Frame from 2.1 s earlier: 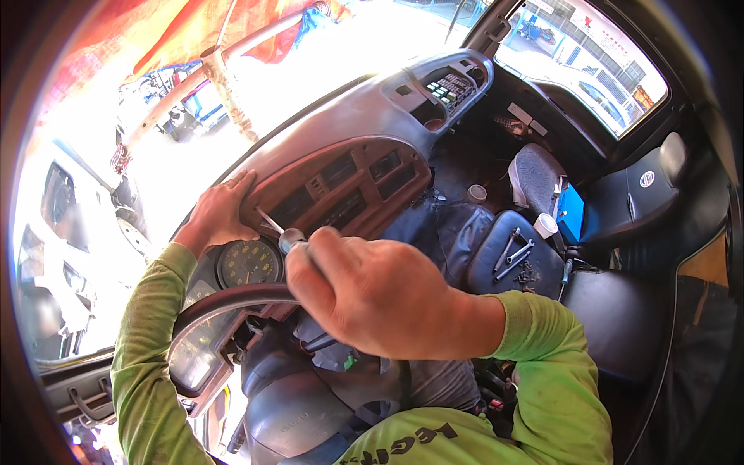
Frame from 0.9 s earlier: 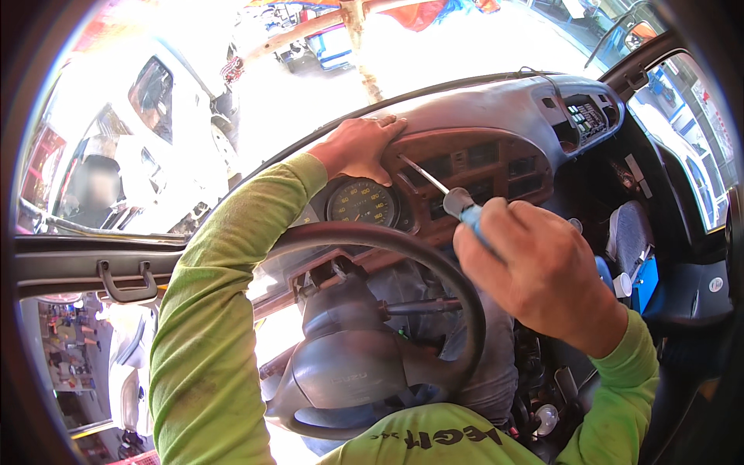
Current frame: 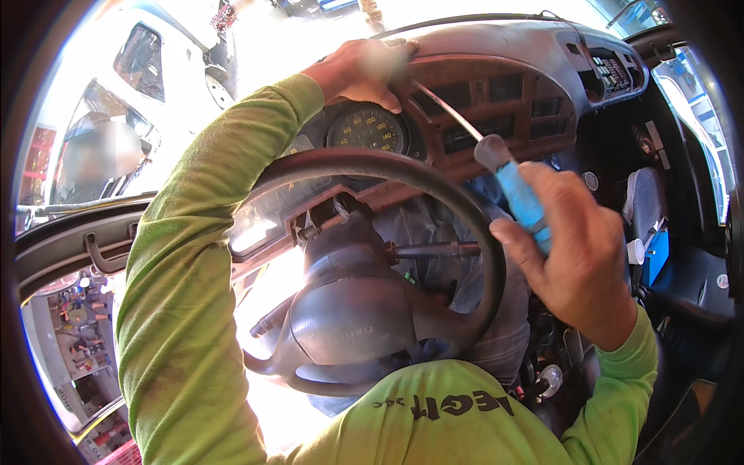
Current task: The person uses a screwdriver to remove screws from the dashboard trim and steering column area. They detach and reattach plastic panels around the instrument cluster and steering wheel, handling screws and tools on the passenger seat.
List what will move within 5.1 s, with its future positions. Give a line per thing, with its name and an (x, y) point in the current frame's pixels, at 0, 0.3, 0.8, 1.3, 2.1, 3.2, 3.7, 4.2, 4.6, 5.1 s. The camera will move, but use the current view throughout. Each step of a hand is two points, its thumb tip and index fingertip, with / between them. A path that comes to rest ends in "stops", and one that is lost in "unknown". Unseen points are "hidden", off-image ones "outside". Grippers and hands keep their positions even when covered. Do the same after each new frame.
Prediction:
long blue-handled screwdriver: (492, 152) (501, 137) (510, 127) (510, 124) (517, 131) (514, 133) (512, 130) (509, 138) (513, 128) (509, 129)
right hand: (509, 229)/(521, 176) (536, 203)/(544, 159) (555, 180)/(559, 138) (554, 178)/(550, 119) (566, 181)/(547, 134) (548, 187)/(541, 135) (553, 181)/(539, 122) (548, 186)/(531, 139) (551, 180)/(538, 125) (556, 185)/(531, 121)

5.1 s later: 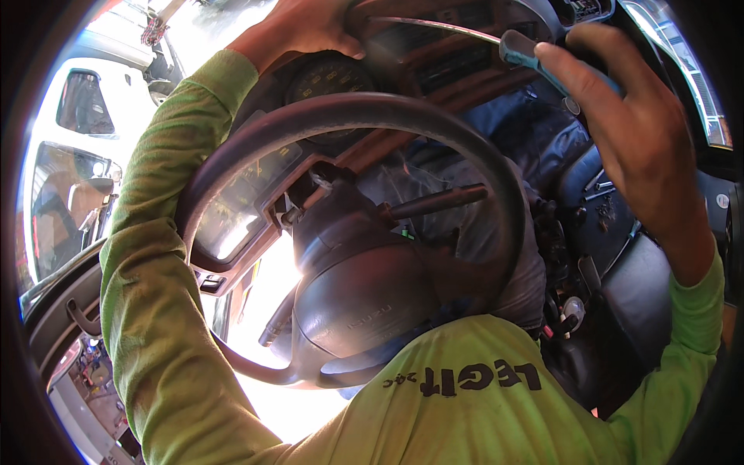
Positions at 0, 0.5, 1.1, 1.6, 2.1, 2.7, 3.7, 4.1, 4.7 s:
long blue-handled screwdriver: (514, 46) (512, 51) (503, 59) (501, 64) (498, 61) (510, 64) (505, 55) (500, 63) (494, 62)
left hand: (352, 55)/outside (352, 55)/outside (353, 53)/outside (353, 53)/outside (355, 54)/outside (354, 53)/outside (298, 16)/outside (180, 186)/(172, 171) (204, 156)/(175, 148)
right hand: (577, 108)/(543, 36) (577, 115)/(544, 40) (575, 115)/(534, 45) (571, 123)/(513, 55) (576, 115)/(517, 42) (566, 128)/(533, 56) (549, 93)/(535, 52) (530, 120)/(513, 55) (518, 115)/(504, 48)

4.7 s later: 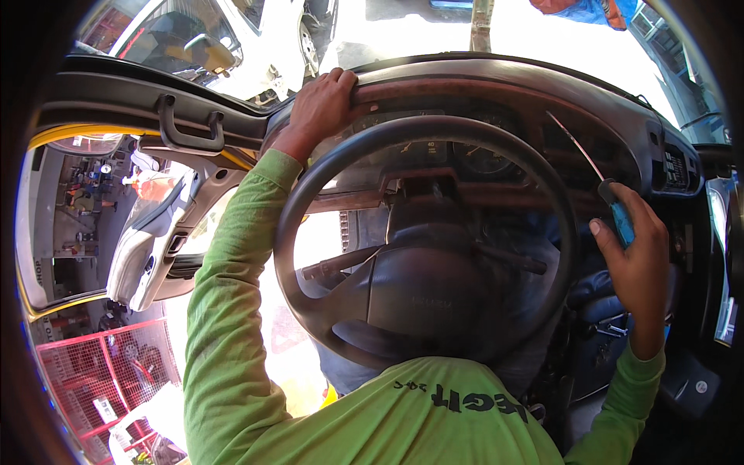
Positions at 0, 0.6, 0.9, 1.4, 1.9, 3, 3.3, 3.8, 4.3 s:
long blue-handled screwdriver: (607, 189) (605, 193) (613, 185) (605, 182) (605, 178) (710, 219) (646, 318) (583, 346) (600, 370)
left hand: (375, 107)/(355, 83) (411, 77)/(391, 65) (375, 186)/(363, 194) (358, 197)/(360, 194) (463, 144)/(447, 142) (491, 119)/(450, 131) (485, 110)/(448, 110) (591, 194)/(599, 174) (592, 203)/(599, 194)
right hand: (603, 223)/(615, 185) (597, 221)/(609, 188) (611, 210)/(618, 183) (615, 212)/(619, 196) (613, 207)/(614, 200) (720, 265)/(722, 240) (628, 339)/(640, 327) (578, 356)/(581, 361) (591, 374)/(593, 375)

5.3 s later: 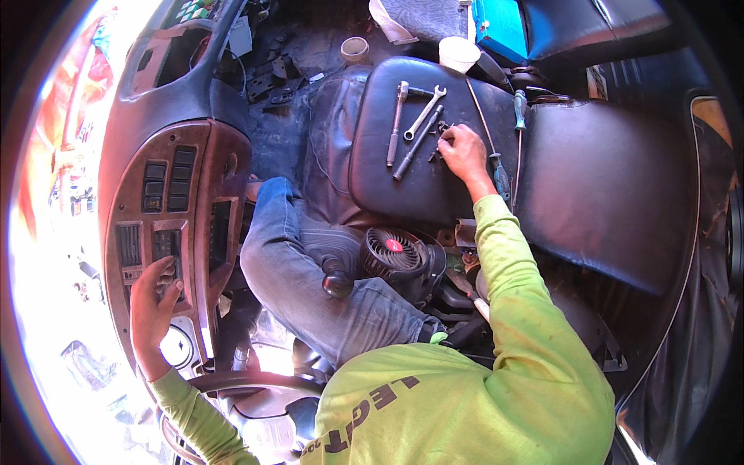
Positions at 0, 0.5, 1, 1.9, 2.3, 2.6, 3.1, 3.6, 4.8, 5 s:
long blue-handled screwdriver: (492, 150) (492, 150) (492, 151) (300, 131) (219, 112) (207, 110) (214, 98) (302, 116) (347, 211) (349, 208)
left hand: (174, 287)/(169, 259) (172, 289)/(166, 261) (146, 349)/(137, 332) (168, 295)/(159, 273) (200, 297)/(190, 274) (216, 273)/(206, 248) (193, 133)/(172, 118) (272, 143)/(270, 136) (214, 197)/(219, 190) (211, 195)/(222, 187)
right hand: (445, 140)/(447, 137) (527, 153)/(525, 148) (488, 155)/(503, 153) (294, 150)/(297, 146) (198, 137)/(225, 122) (192, 134)/(206, 116) (203, 124)/(216, 111) (288, 122)/(280, 118) (373, 227)/(348, 187) (374, 226)/(352, 189)

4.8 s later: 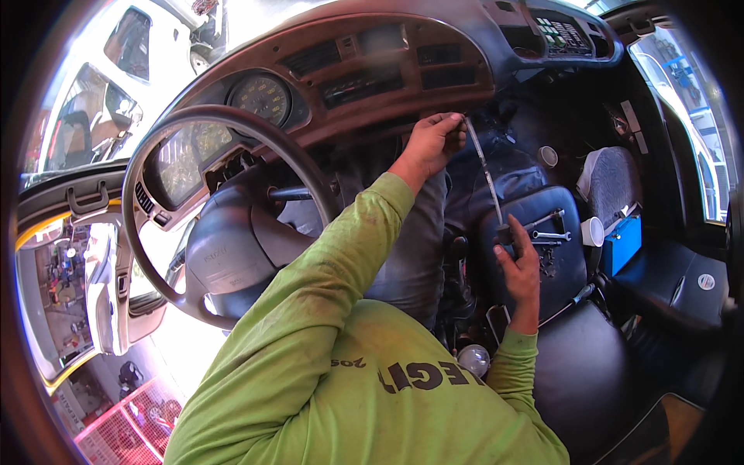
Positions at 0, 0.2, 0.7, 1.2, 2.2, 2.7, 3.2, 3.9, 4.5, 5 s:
long blue-handled screwdriver: (501, 226) (502, 226) (510, 226) (517, 227) (544, 149) (557, 117) (562, 100) (569, 103) (565, 101) (558, 97)
small dark screw: (465, 117) (471, 119) (461, 124) (464, 131) (477, 70) (478, 65) (513, 64) (523, 75) (533, 86) (521, 82)
left hand: (457, 117)/(461, 118) (455, 113)/(463, 120) (461, 120)/(462, 125) (463, 123)/(462, 130) (470, 71)/(480, 75) (474, 68)/(482, 69) (505, 72)/(515, 77) (497, 73)/(492, 78) (99, 137)/(101, 134) (118, 208)/(126, 211)
right hand: (497, 249)/(510, 217) (498, 249)/(509, 221) (510, 250)/(519, 219) (518, 251)/(528, 217) (546, 183)/(558, 166) (566, 143)/(573, 129) (587, 127)/(594, 112) (582, 131)/(596, 109) (580, 115)/(596, 101) (577, 105)/(585, 99)

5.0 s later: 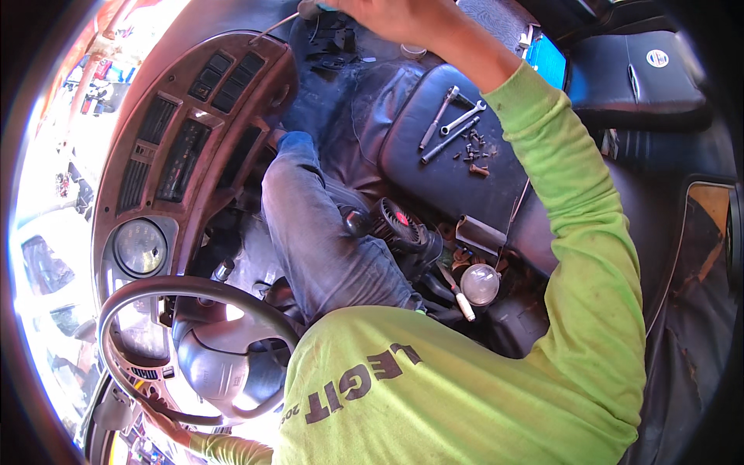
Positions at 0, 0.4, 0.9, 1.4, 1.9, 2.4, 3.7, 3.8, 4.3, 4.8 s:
long blue-handled screwdriver: (305, 10) (310, 9) (305, 6) (317, 7) outside (330, 9) (302, 12) (303, 13) (329, 9) (332, 4)
small dark screw: (253, 42) (251, 42) (247, 42) (231, 53) (250, 43) (247, 46) (221, 60) (221, 57) (237, 50) (240, 48)
left hand: (138, 399)/(144, 395) (139, 397)/(146, 394) (143, 394)/(151, 392) (142, 391)/(153, 391) (158, 317)/(150, 306) (151, 234)/(149, 229) (148, 194)/(157, 213) stops
right hand: outside outside outside outside outside (366, 0)/outside outside (345, 3)/outside (362, 6)/outside (371, 8)/outside

